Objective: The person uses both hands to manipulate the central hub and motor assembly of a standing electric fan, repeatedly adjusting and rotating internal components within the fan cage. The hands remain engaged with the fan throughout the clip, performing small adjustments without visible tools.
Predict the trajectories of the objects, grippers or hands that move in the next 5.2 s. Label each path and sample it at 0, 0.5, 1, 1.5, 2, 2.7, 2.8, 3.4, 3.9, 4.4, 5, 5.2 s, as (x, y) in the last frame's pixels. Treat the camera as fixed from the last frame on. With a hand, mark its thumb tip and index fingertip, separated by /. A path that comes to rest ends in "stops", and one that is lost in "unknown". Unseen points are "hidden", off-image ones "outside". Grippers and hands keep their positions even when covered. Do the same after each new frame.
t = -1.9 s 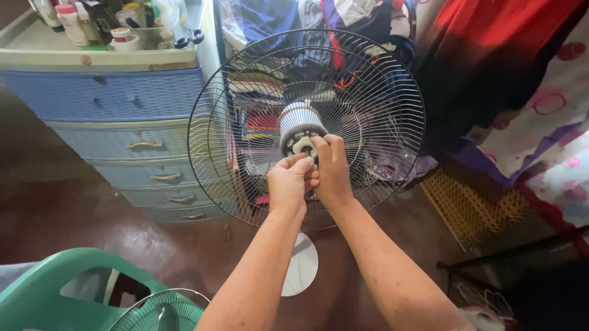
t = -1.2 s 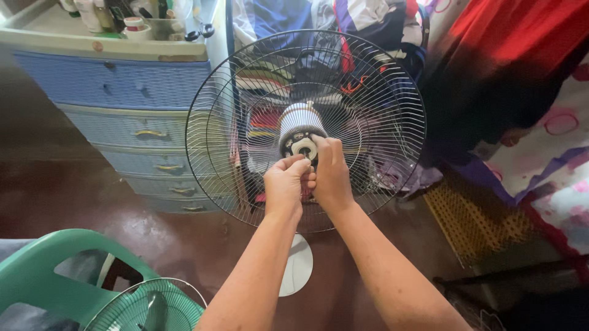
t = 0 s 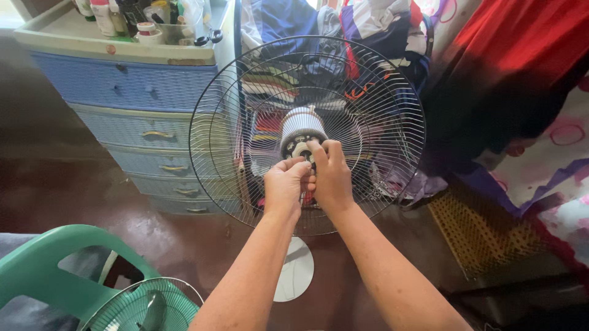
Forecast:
left hand: (306, 162)/(304, 158) (306, 163)/(304, 158) (307, 162)/(305, 159) (306, 163)/(304, 159) (306, 163)/(304, 159) (307, 163)/(305, 158) (307, 162)/(305, 158) (303, 153)/(300, 144) (300, 152)/(299, 149) (300, 149)/(300, 146) (304, 148)/(303, 144) (302, 148)/(304, 143)
right hand: (312, 165)/(312, 142) (314, 162)/(318, 142) (314, 161)/(318, 144) (313, 161)/(317, 142) (312, 164)/(313, 142) (312, 164)/(315, 141) (311, 165)/(313, 140) (309, 162)/(317, 143) (309, 162)/(316, 143) (312, 156)/(315, 147) (319, 160)/(323, 152) (319, 156)/(322, 150)

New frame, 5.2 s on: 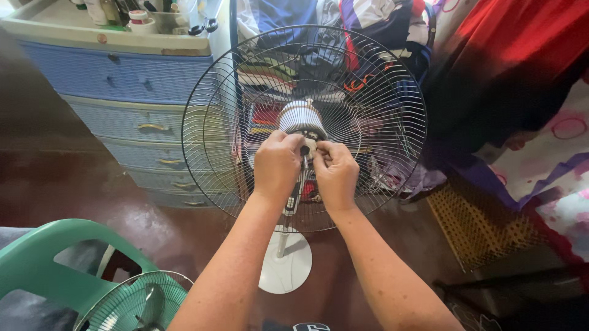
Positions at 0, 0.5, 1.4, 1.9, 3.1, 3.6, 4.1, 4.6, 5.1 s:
left hand: (299, 144)/(301, 138) (297, 143)/(296, 140) (297, 144)/(297, 140) (302, 144)/(300, 143) (301, 148)/(304, 139) (291, 148)/(292, 138) (296, 149)/(301, 138) (290, 154)/(290, 147) (291, 149)/(294, 144)

